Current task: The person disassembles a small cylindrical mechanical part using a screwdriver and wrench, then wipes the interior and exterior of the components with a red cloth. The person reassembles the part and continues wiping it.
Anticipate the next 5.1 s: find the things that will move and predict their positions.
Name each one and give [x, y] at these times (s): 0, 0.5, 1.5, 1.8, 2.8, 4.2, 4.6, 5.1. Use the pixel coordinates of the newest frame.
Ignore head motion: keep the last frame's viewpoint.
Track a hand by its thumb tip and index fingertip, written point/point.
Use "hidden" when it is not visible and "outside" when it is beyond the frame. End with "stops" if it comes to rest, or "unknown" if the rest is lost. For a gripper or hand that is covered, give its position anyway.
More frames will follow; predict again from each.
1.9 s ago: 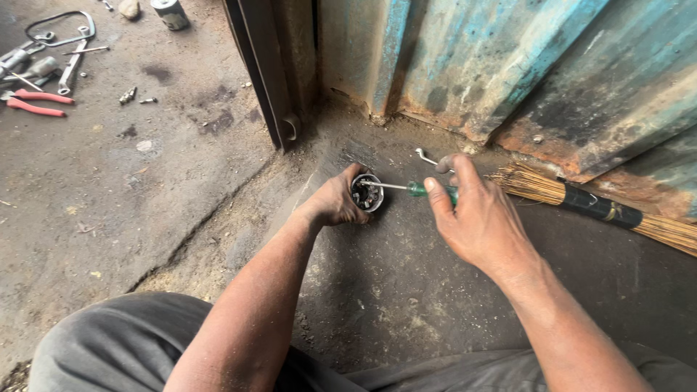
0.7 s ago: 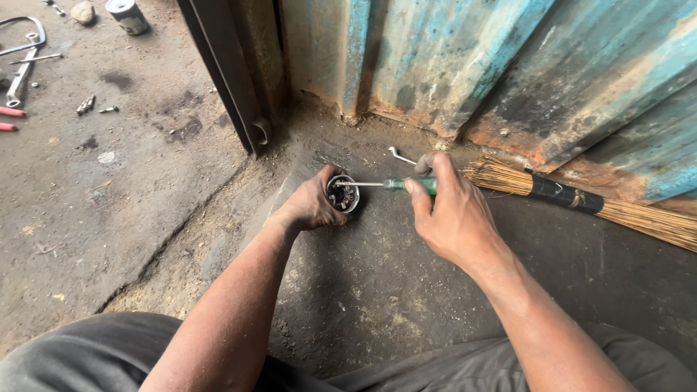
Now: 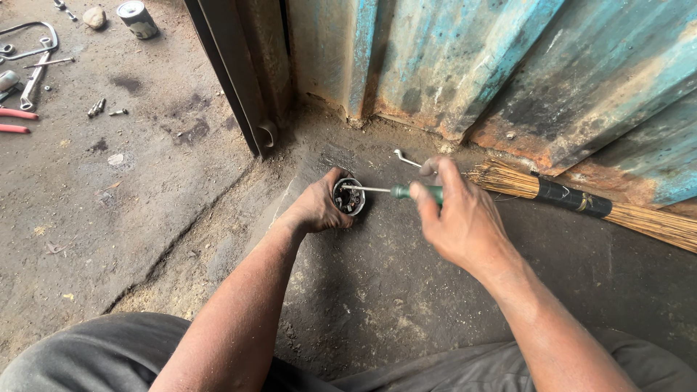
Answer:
green-handled screwdriver: [400, 192] [400, 194] [399, 193] [397, 193] [406, 223] [414, 217] [414, 227] [417, 213]
right hand: [421, 194]/[432, 180] [401, 209]/[422, 173] [413, 201]/[420, 173] [419, 211]/[423, 177] [417, 232]/[418, 219] [427, 214]/[428, 213] [422, 239]/[420, 229] [431, 222]/[440, 207]

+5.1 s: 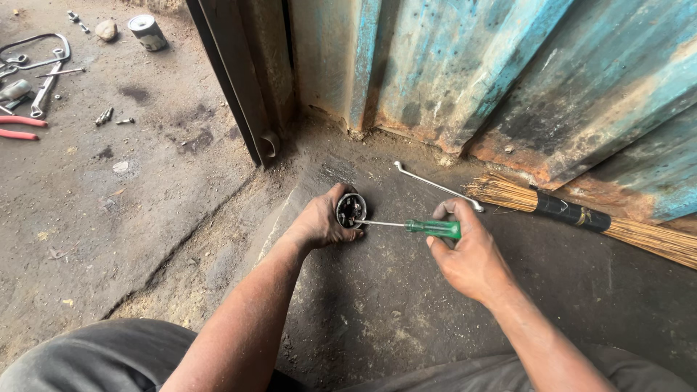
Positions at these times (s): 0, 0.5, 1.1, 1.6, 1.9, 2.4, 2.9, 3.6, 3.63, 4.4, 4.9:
round metal motor end cap: [351, 210] [351, 210] [349, 210] [350, 210] [349, 209] [350, 211] [350, 211] [351, 210] [351, 210] [406, 205] [406, 205]
green-handled screwdriver: [414, 225] [412, 234] [408, 232] [414, 232] [409, 236] [413, 237] [412, 234] [413, 236] [414, 236] [433, 284] [433, 284]
left hand: [361, 237]/[352, 194] [360, 237]/[353, 193] [359, 238]/[350, 193] [359, 237]/[351, 193] [360, 237]/[352, 193] [360, 239]/[352, 193] [359, 238]/[352, 192] [360, 238]/[353, 194] [360, 238]/[353, 194] [410, 239]/[419, 182] [415, 239]/[413, 185]
right hand: [427, 234]/[436, 220] [420, 241]/[440, 217] [420, 245]/[430, 212] [408, 236]/[432, 212] [413, 243]/[427, 209] [415, 241]/[436, 218] [427, 229]/[438, 217] [431, 225]/[435, 215] [430, 234]/[434, 216] [411, 225]/[412, 213] [409, 221]/[412, 214]

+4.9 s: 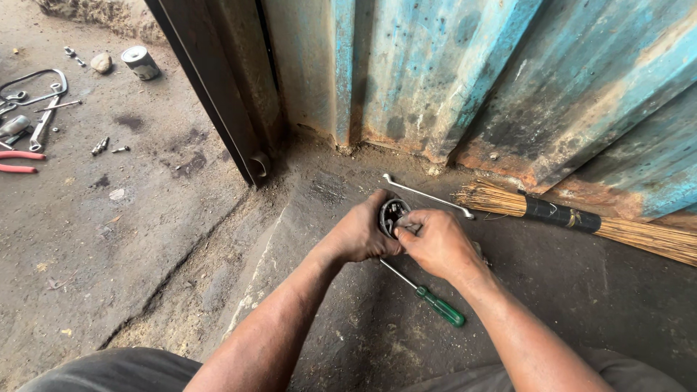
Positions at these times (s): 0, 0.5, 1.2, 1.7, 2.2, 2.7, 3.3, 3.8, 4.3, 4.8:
round metal motor end cap: [393, 217] [342, 201] [367, 217] [375, 223] [373, 223] [369, 225] [351, 199] [393, 208] [388, 202] [360, 184]
green-handled screwdriver: [425, 293] [408, 280] [444, 189] [436, 191] [430, 197] [435, 199] [466, 199] [431, 323] stops
round brush holder plate: hidden hidden hidden hidden hidden hidden hidden [394, 205] [397, 205] [412, 204]
left hand: [403, 249]/[399, 197] [358, 227]/[344, 186] [376, 217]/[382, 201] [382, 222]/[387, 213] [379, 223]/[380, 212] [377, 226]/[379, 212] [361, 225]/[360, 184] [383, 242]/[402, 183] [391, 235]/[394, 183] [366, 211]/[360, 165]
right hand: [397, 232]/[401, 225] [429, 309]/[432, 299] [468, 186]/[489, 169] [456, 188]/[474, 172] [440, 195]/[472, 202] [464, 192]/[467, 194] [505, 183]/[497, 192] [400, 225]/[406, 221] [408, 225]/[414, 223] [422, 220]/[428, 218]

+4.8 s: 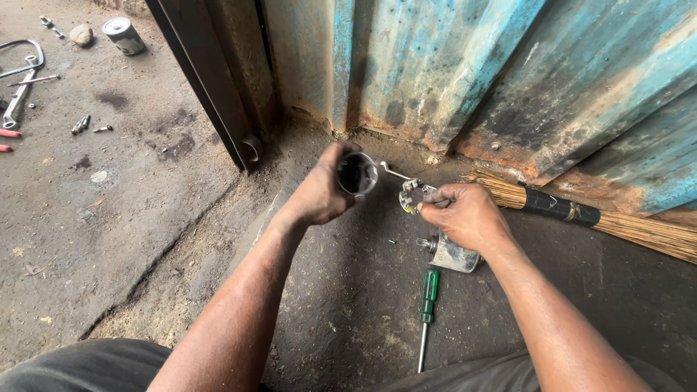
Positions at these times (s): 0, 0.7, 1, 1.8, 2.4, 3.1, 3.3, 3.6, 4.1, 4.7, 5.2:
round metal motor end cap: [356, 173] [348, 163] [329, 162] [324, 180] [340, 178] [347, 186] [337, 236] [325, 211] [361, 212] stops
silver double-ended ring wrench: [409, 180] [420, 181] [409, 155] [393, 211] [391, 235] [391, 259] [423, 250] [427, 257] [385, 365] stops
round brush holder plate: [414, 196] [405, 224] [405, 224] [405, 224] [405, 224] [405, 224] [405, 224] [405, 224] hidden hidden hidden
short wire with terminal bolt: hidden hidden hidden [279, 162] [289, 162] [296, 157] hidden hidden hidden hidden hidden
small metal nut: hidden hidden hidden [344, 169] [360, 167] [352, 195] [350, 202] [347, 212] [379, 210] stops
left hand: [362, 201]/[357, 152] [345, 147]/[353, 151] [314, 125]/[336, 141] [296, 151]/[328, 158] [312, 149]/[341, 152] [320, 146]/[356, 163] [353, 230]/[356, 242] [328, 184]/[339, 203] [339, 172]/[364, 196] [338, 176]/[361, 197] [336, 179]/[358, 199]
right hand: [421, 212]/[426, 209] [438, 197]/[445, 182] [431, 171]/[431, 170] [406, 189]/[391, 212] [400, 198]/[387, 217] [394, 211]/[380, 239] [395, 256]/[401, 264] [395, 289]/[407, 276] [382, 210]/[391, 212] [391, 209]/[393, 197] [383, 214]/[381, 216]

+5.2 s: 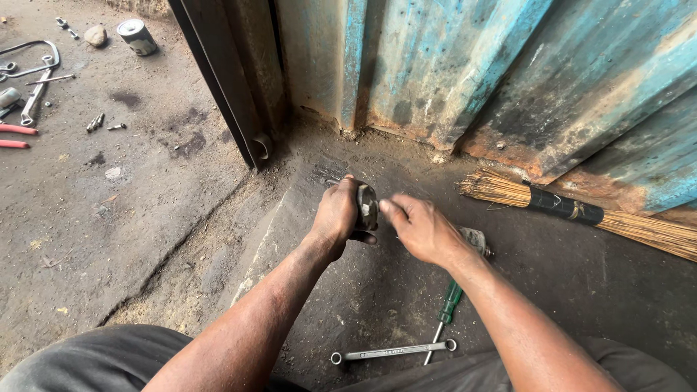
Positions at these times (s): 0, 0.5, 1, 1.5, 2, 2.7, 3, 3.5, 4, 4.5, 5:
round metal motor end cap: [366, 208] [364, 206] [367, 206] [367, 205] [366, 205] [367, 206] [366, 206] [362, 210] [360, 217] [357, 232] [363, 215]
left hand: [348, 175]/[368, 195] [342, 174]/[366, 194] [345, 173]/[366, 194] [344, 174]/[367, 193] [344, 173]/[365, 192] [346, 173]/[366, 193] [346, 173]/[366, 192] [346, 176]/[368, 191] [355, 209]/[354, 198] [343, 215]/[348, 207] [348, 178]/[365, 198]
right hand: [392, 210]/[389, 212] [392, 209]/[393, 195] [393, 200]/[397, 207] [391, 203]/[396, 209] [389, 211]/[391, 201] [391, 202]/[397, 219] [391, 193]/[397, 210] [384, 211]/[389, 204] [393, 235]/[396, 212] [388, 242]/[390, 222] [382, 222]/[385, 210]

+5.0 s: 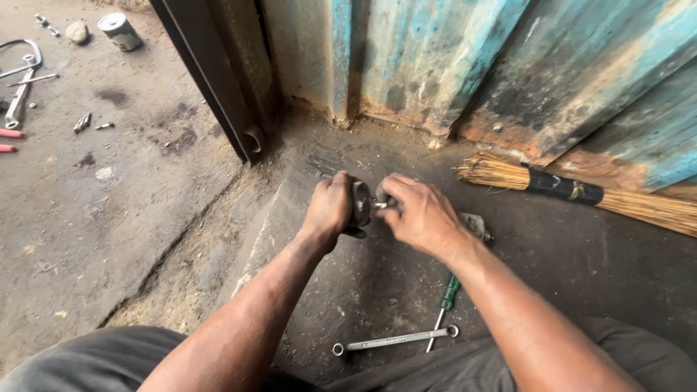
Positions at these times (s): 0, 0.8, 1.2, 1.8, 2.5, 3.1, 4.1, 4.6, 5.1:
round metal motor end cap: [359, 205] [362, 204] [378, 209] [474, 230] [413, 230] [425, 191] [391, 171] [558, 134] [482, 150]
red cloth: hidden hidden hidden hidden hidden [216, 112] [387, 240] [381, 241] [324, 103]
small metal nut: [382, 205] [386, 223] stops
left hand: [342, 168]/[361, 188] [341, 169]/[364, 186] [350, 179]/[371, 186] [234, 157]/[235, 139] [218, 241]/[206, 235] [218, 193]/[186, 185] [382, 149]/[396, 149] [378, 280]/[363, 250] [294, 122]/[293, 109]
right hand: [379, 211]/[382, 199] [381, 211]/[379, 198] [368, 235]/[375, 179] [458, 247]/[479, 201] [390, 251]/[418, 203] [405, 234]/[440, 131] [425, 152]/[397, 188] [520, 148]/[562, 113] [451, 165]/[490, 112]

